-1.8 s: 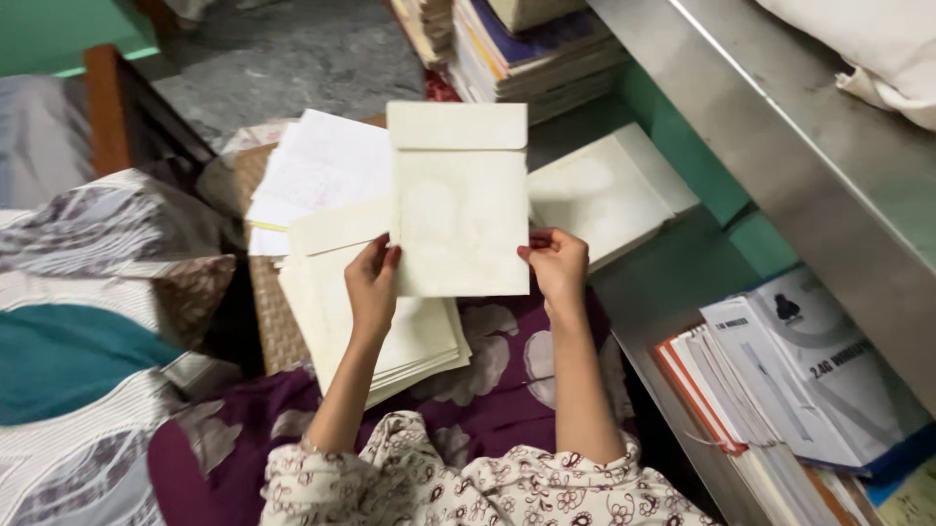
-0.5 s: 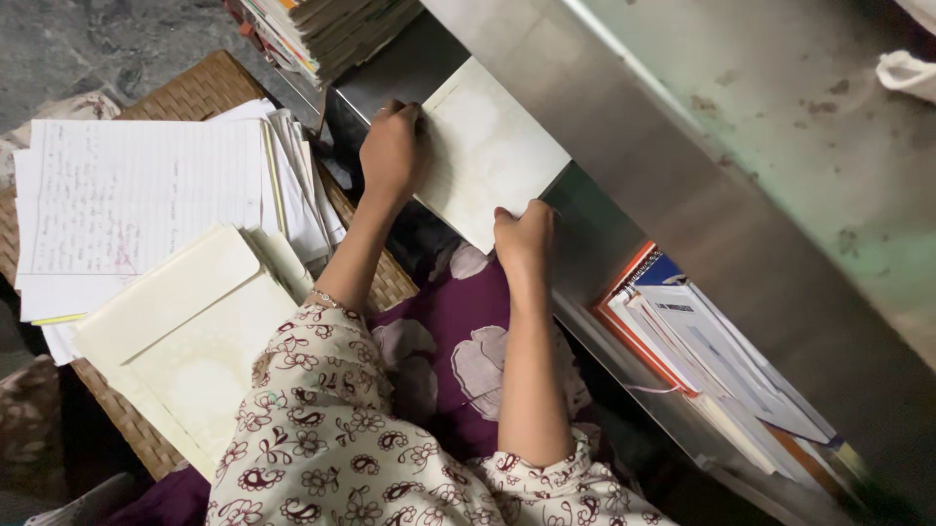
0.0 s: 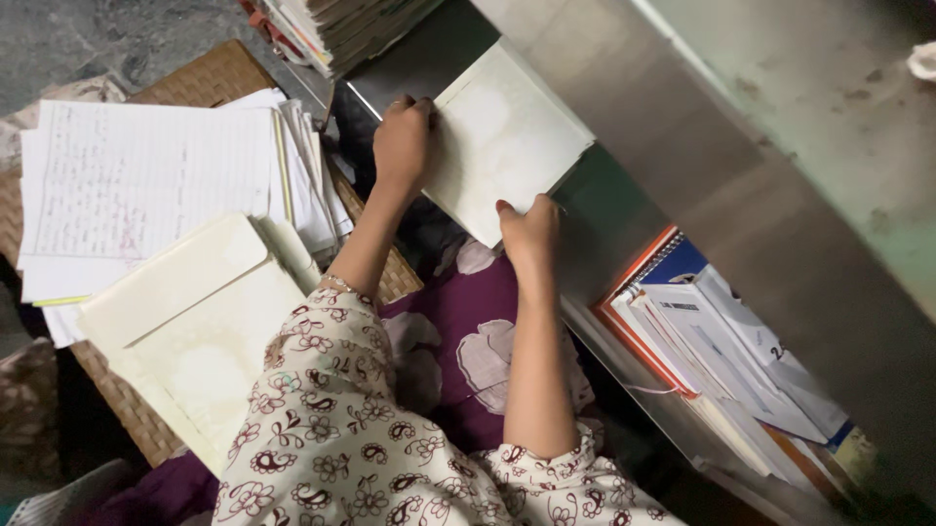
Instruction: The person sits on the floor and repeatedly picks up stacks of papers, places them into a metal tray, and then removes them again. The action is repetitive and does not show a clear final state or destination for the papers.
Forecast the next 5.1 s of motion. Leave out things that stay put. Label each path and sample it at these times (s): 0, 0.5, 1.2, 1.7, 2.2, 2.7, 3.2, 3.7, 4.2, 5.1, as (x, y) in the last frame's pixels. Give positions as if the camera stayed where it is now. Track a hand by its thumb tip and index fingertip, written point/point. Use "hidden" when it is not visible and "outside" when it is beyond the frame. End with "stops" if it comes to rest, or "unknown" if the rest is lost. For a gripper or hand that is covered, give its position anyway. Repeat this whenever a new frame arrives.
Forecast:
cream paper envelope: (193, 342) (193, 342) (193, 342) (199, 314) (217, 309) (275, 212) (478, 123) (501, 141) stops
left hand: (428, 122)/(430, 112) (330, 224)/(306, 194) (245, 439)/(171, 433) (199, 438)/(137, 427) (187, 437)/(137, 425) (226, 357)/(188, 339) (382, 181)/(350, 160) (441, 142)/(406, 131) (449, 147)/(402, 114) (444, 156)/(412, 124)
right hand: (499, 201)/(521, 205) (496, 194)/(520, 185) (304, 379)/(332, 343) (304, 350)/(304, 314) (313, 344)/(316, 326) (367, 291)/(374, 264) (486, 230)/(505, 224) (507, 202)/(526, 207) stops

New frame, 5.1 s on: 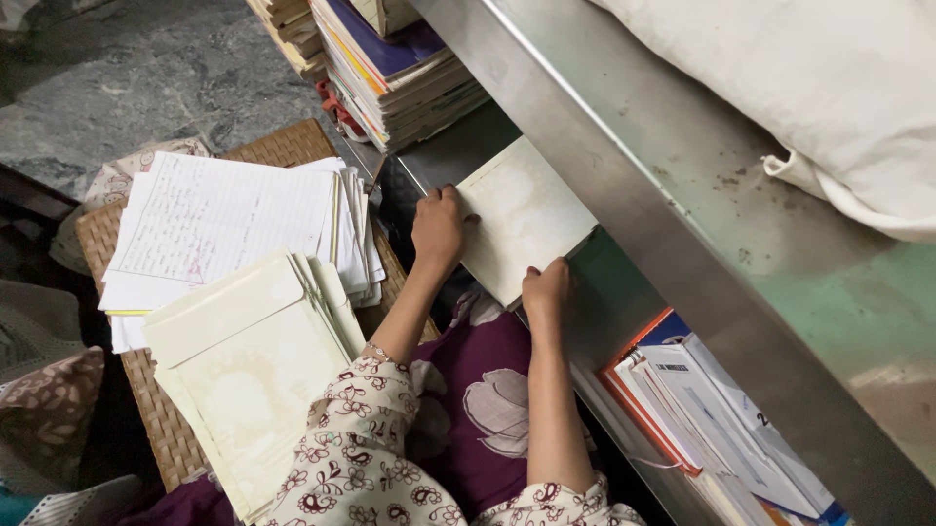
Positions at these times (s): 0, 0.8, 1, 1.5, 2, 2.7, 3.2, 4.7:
cream paper envelope: (246, 374) (246, 374) (246, 374) (246, 374) (244, 374) (238, 336) (385, 229) (515, 198)
left hand: (476, 221)/(451, 193) (355, 322)/(323, 289) (259, 409)/(209, 386) (250, 447)/(198, 433) (215, 458)/(132, 441) (224, 420)/(175, 407) (304, 302)/(295, 264) (446, 200)/(435, 191)
right hand: (530, 269)/(546, 270) (399, 283)/(423, 250) (307, 363)/(331, 324) (314, 388)/(349, 352) (317, 370)/(345, 339) (322, 358)/(340, 346) (450, 287)/(452, 283) (487, 283)/(525, 258)

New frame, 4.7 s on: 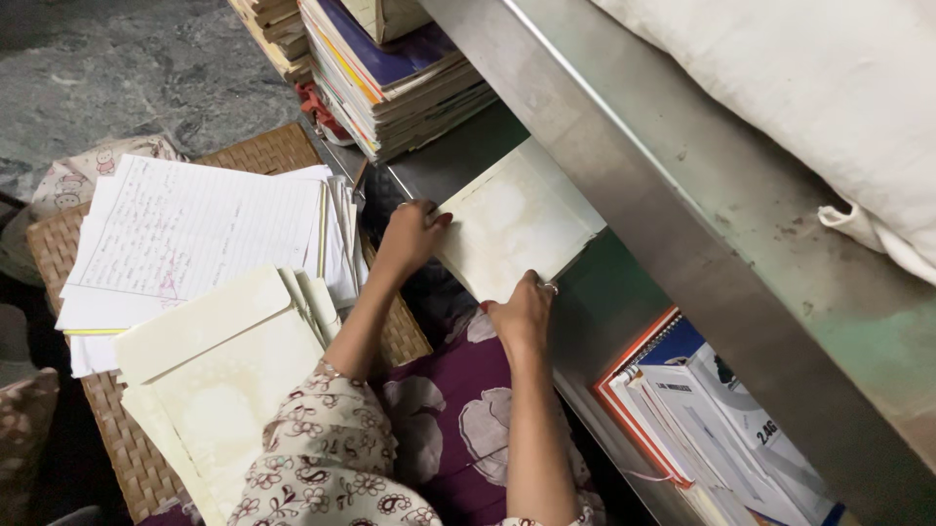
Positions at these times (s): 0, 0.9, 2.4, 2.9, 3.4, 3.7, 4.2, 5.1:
cream paper envelope: (519, 222) (516, 223) (532, 236) stops
cream paper envelope: (222, 387) (222, 387) (222, 387) (222, 387) (244, 409) (245, 408) (263, 401) (222, 389)
left hand: (448, 220)/(436, 210) (427, 238)/(429, 216) (253, 478)/(195, 455) (255, 474)/(197, 454) (245, 465)/(178, 446) (239, 456)/(169, 443) (219, 443)/(200, 429) (175, 463)/(155, 465)
right hand: (487, 306)/(526, 281) (486, 305)/(526, 280) (310, 421)/(347, 379) (312, 419)/(348, 374) (311, 418)/(347, 375) (311, 418)/(340, 377) (329, 396)/(354, 359) (317, 389)/(320, 364)

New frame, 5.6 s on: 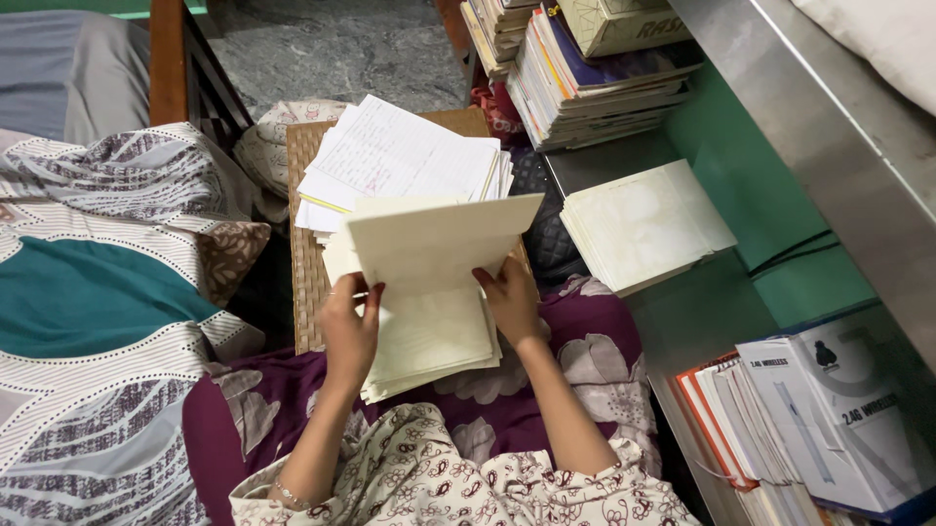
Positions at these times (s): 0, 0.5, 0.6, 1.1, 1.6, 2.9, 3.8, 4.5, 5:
cream paper envelope: (436, 243) (505, 199) (551, 192) (637, 214) (640, 213) (631, 218) (646, 225) stops
cream paper envelope: (424, 314) (424, 314) (424, 314) (424, 314) (424, 314) (424, 314) (424, 314) (390, 288) (401, 257)
left hand: (380, 285)/(368, 284) (434, 247)/(425, 229) (472, 232)/(462, 210) (586, 186)/(585, 172) (582, 185)/(587, 172) (563, 200)/(558, 183) (395, 295)/(369, 265) (408, 343)/(368, 303) (364, 294)/(342, 281)
right hand: (476, 271)/(492, 269) (544, 261)/(547, 255) (577, 258)/(580, 250) (641, 261)/(639, 270) (639, 256)/(642, 263) (637, 266)/(647, 263) (463, 284)/(490, 267) (455, 295)/(470, 281) (472, 278)/(479, 268)

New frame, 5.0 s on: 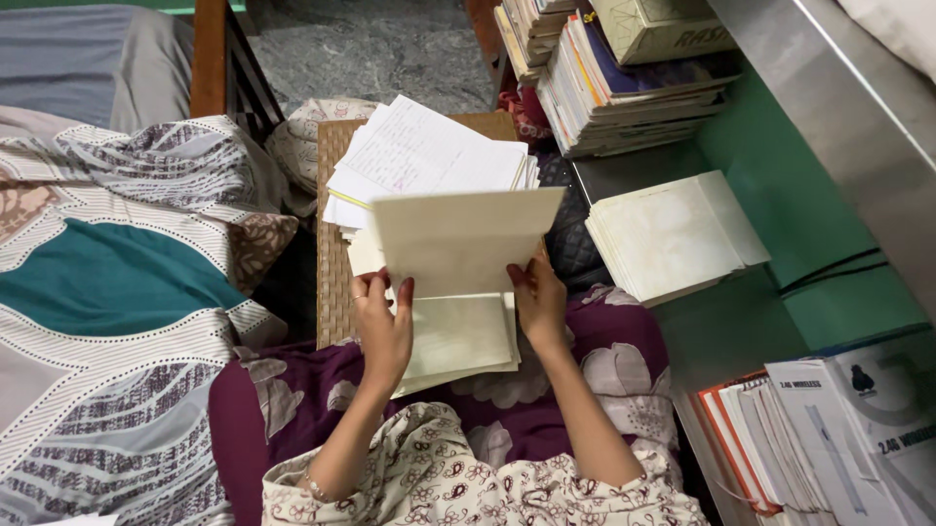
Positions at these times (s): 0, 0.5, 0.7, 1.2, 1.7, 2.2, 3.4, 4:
cream paper envelope: (461, 244) (531, 194) (611, 177) (681, 207) (682, 207) (686, 206) (678, 218) (678, 218)
cream paper envelope: (446, 324) (446, 324) (446, 324) (446, 324) (446, 324) (446, 324) (446, 324) (446, 221)
left hand: (408, 281)/(386, 269) (463, 250)/(449, 229) (533, 202)/(522, 169) (634, 190)/(624, 163) (636, 191)/(625, 165) (635, 189)/(620, 157) (437, 309)/(405, 275) (417, 271)/(374, 254)
right hand: (512, 271)/(518, 261) (567, 263)/(571, 254) (611, 255)/(618, 252) (669, 254)/(674, 265) (669, 253)/(679, 265) (667, 254)/(678, 267) (480, 288)/(505, 277) (507, 263)/(520, 242)

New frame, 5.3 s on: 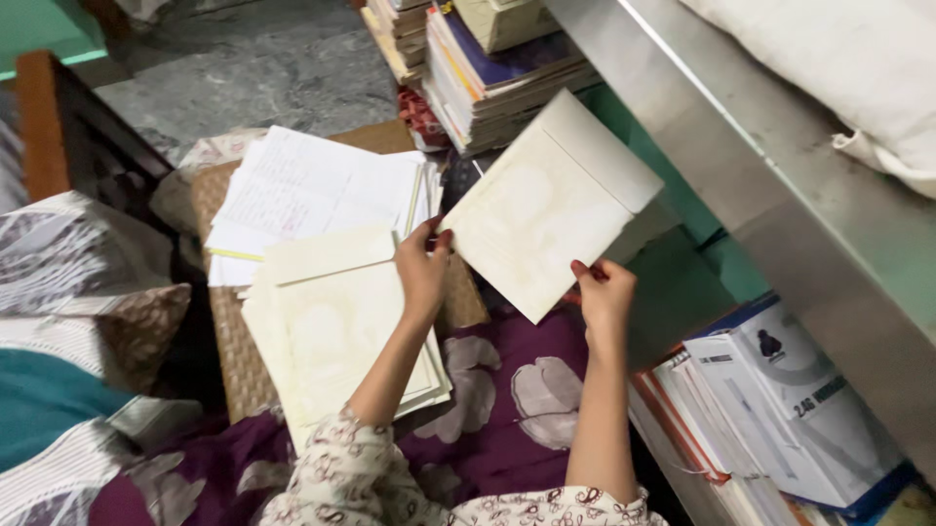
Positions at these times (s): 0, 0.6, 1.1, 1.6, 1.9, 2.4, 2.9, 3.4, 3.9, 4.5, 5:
cream paper envelope: (548, 206) (582, 212) (580, 212) (580, 210) (582, 210) (582, 210) (580, 211) (591, 221) stops
cream paper envelope: (344, 333) (344, 333) (344, 333) (344, 333) (344, 333) (344, 333) (344, 333) (344, 333) (344, 333) (320, 285) (340, 296)
left hand: (447, 232)/(439, 218) (504, 199)/(503, 187) (503, 198)/(497, 195) (503, 199)/(494, 187) (507, 195)/(500, 188) (506, 196)/(497, 189) (508, 197)/(493, 186) (343, 319)/(303, 289) (356, 396)/(318, 363) (321, 360)/(276, 341) (314, 363)/(277, 348)
right hand: (574, 264)/(573, 266) (601, 253)/(599, 259) (596, 252)/(606, 253) (598, 253)/(624, 249) (599, 253)/(621, 250) (598, 254)/(621, 250) (595, 251)/(619, 246) (422, 284)/(443, 265) (397, 346)/(427, 324) (412, 314)/(415, 292) (407, 309)/(412, 294)

